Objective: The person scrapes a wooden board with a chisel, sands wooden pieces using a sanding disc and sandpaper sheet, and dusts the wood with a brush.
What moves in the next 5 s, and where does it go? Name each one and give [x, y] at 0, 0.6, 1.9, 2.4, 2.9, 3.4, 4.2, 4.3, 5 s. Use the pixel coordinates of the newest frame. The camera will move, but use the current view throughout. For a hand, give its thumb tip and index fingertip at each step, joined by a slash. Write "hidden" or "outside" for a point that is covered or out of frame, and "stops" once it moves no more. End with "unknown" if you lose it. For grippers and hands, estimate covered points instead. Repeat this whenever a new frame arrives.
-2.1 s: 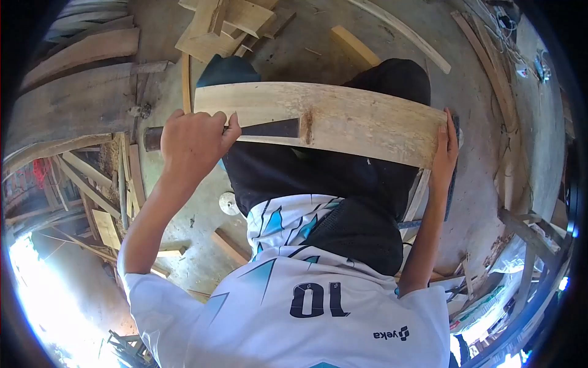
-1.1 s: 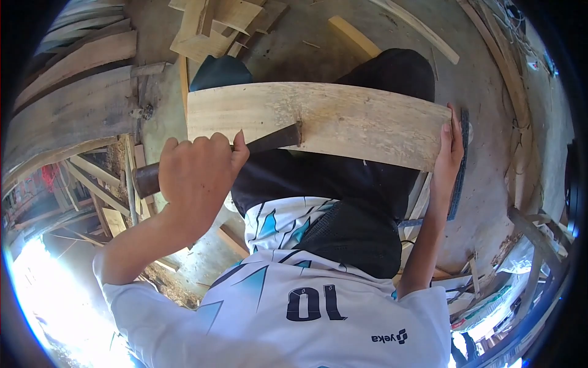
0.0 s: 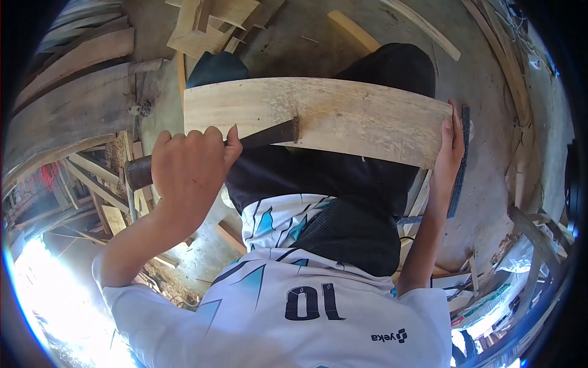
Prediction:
wide chisel with dark handle: [216, 151] [212, 145] [224, 131] [238, 128] [218, 150] [209, 140] [219, 138] [220, 138] [240, 145]
left hand: [230, 131]/[205, 154] [233, 122]/[206, 148] [231, 115]/[216, 129] [226, 122]/[227, 144] [225, 136]/[207, 154] [228, 121]/[203, 142] [229, 121]/[211, 138] [229, 122]/[213, 137] [238, 135]/[229, 147]

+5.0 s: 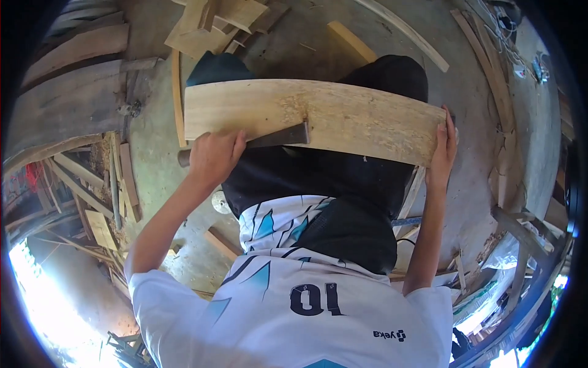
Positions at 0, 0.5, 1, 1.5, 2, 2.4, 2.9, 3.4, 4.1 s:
wide chisel with dark handle: [244, 144] [229, 148] [242, 154] [274, 166] [290, 182] [319, 155] [317, 168] [276, 163] [450, 190]
left hand: [244, 134]/[232, 147] [230, 136]/[216, 150] [243, 143]/[229, 156] [277, 159]/[262, 170] [279, 224]/[288, 178] [317, 189]/[324, 147] [320, 222]/[307, 183] [212, 198]/[207, 204] [214, 195]/[212, 201]
right hand: [443, 124]/[443, 109] [442, 123]/[441, 108] [442, 123]/[441, 109] [440, 124]/[441, 110] [443, 123]/[442, 108] [443, 125]/[441, 110] [330, 179]/[297, 148] [279, 175]/[272, 157] [445, 182]/[446, 186]

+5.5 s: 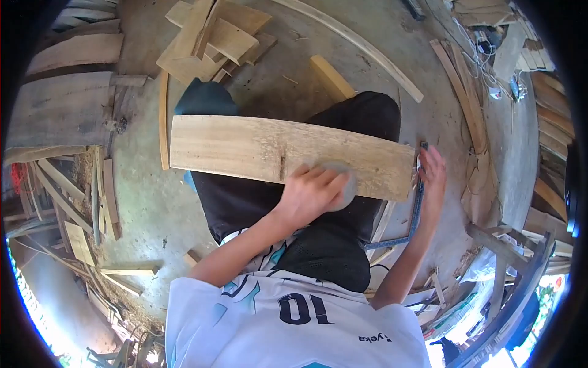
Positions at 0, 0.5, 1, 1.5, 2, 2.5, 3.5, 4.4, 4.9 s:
wide pale wooden board with a knot: [292, 153] [291, 152] [290, 152] [281, 153] [281, 150] [284, 154] [279, 152] stops
round grey sanding disc: [333, 185] [346, 154] [193, 139] [300, 168] [320, 163] [315, 159] [287, 166] [398, 160] [377, 154]
left hand: [334, 190]/[343, 179] [348, 153]/[349, 148] [191, 132]/[189, 129] [295, 173]/[301, 160] [321, 168]/[319, 163] [265, 134]/[266, 120] [242, 127]/[233, 114] stops
right hand: [443, 162]/[430, 151] [441, 148]/[402, 126] [421, 133]/[395, 129] [416, 134]/[397, 130] [415, 133]/[398, 129] [310, 171]/[316, 151] [282, 166]/[290, 163] [393, 155]/[400, 159] [371, 148]/[380, 153]

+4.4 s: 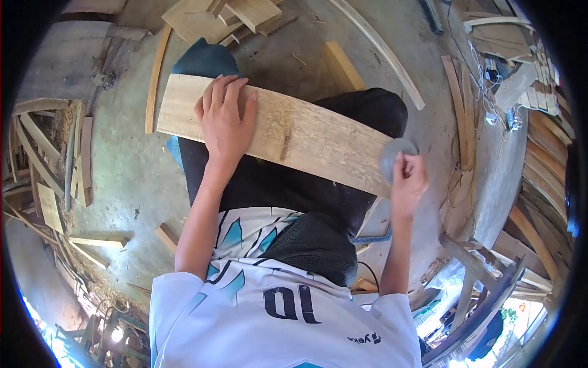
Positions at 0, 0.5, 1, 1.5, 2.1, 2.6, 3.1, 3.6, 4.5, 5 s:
wide pale wooden board with a knot: [283, 130] [283, 131] [282, 129] [283, 128] [278, 127] [285, 131] [295, 134] [303, 133] [296, 134] [288, 130]
round grey sanding disc: [401, 161] [384, 152] [356, 135] [343, 119] [285, 141] hidden hidden hidden hidden hidden
left hand: [252, 96]/[245, 80] [253, 94]/[245, 80] [254, 95]/[245, 81] [254, 94]/[247, 80] [327, 157]/[324, 116] [221, 102]/[212, 76] [287, 123]/[290, 90] [301, 147]/[299, 109] [279, 113]/[275, 82] [279, 139]/[277, 103]
right hand: [398, 156]/[404, 161] [380, 144]/[387, 152] [350, 130]/[360, 134] [339, 112]/[349, 116] [348, 126]/[345, 116] [335, 121]/[338, 113] stops

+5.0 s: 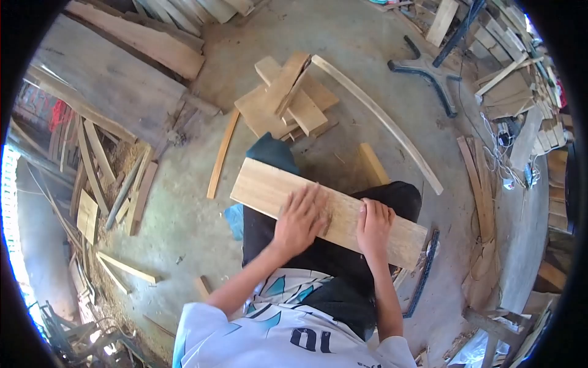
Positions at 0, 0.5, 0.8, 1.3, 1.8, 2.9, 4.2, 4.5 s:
wide pale wooden board with a knot: [329, 214] [329, 213] [331, 215] [329, 216] [331, 214] [280, 81] stops
dark teal sandpaper sheet: [272, 153] [272, 153] [272, 153] [272, 153] [272, 153] [272, 153] [298, 157] [303, 162]
short tan wooden plank: [372, 165] [372, 165] [372, 165] [372, 165] [372, 165] [372, 165] [372, 165] [439, 209]
left hand: [322, 220]/[323, 194] [289, 213]/[284, 190] [297, 182]/[300, 162] [218, 188]/[215, 184] [287, 230]/[284, 178] [294, 98]/[296, 71] [310, 158]/[312, 154] [317, 159]/[318, 158]
right hand: [362, 208]/[364, 201] [362, 208]/[365, 201] [394, 218]/[398, 208] [418, 234]/[420, 235] [419, 232]/[420, 230] [397, 271]/[387, 268] [411, 224]/[418, 219] [452, 215]/[465, 210]

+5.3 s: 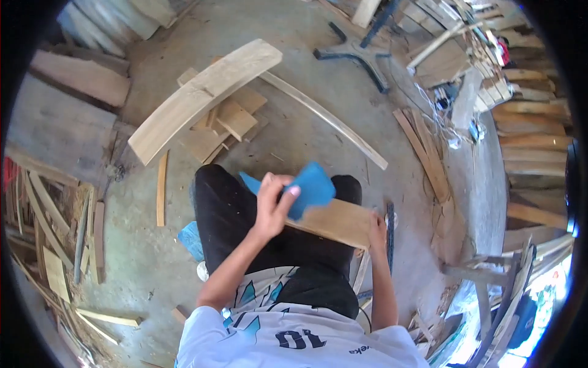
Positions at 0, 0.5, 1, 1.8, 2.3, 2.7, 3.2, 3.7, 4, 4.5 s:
dark teal sandpaper sheet: [294, 189] [319, 217] [319, 232] [344, 253] [348, 243] [340, 248] [346, 244] [352, 236] [349, 242] [343, 278]
short tan wooden plank: [333, 221] [332, 223] [338, 244] [378, 273] [333, 200] [324, 206] [331, 201] [341, 187] [397, 257] [382, 308]
long narrow reddish wooden strip: [421, 155] [421, 155] [421, 155] [421, 155] [421, 155] [422, 158] [416, 159] [403, 161] [426, 146] [413, 196]
left hand: [296, 191]/[293, 184] [347, 232]/[349, 202] [343, 229]/[338, 203] [366, 258]/[347, 241] [376, 237]/[358, 224] [376, 239]/[357, 227] [381, 232]/[360, 226] [380, 233]/[358, 225] [375, 245]/[352, 232] [368, 277]/[347, 251]
right hand: [372, 212]/[369, 215] [367, 211]/[365, 207] [379, 231]/[377, 226] [409, 171]/[406, 174] [416, 162]/[424, 153] [418, 163]/[423, 153] [414, 160]/[418, 152] [400, 166]/[405, 163] [424, 150]/[431, 144] [406, 191]/[415, 187]

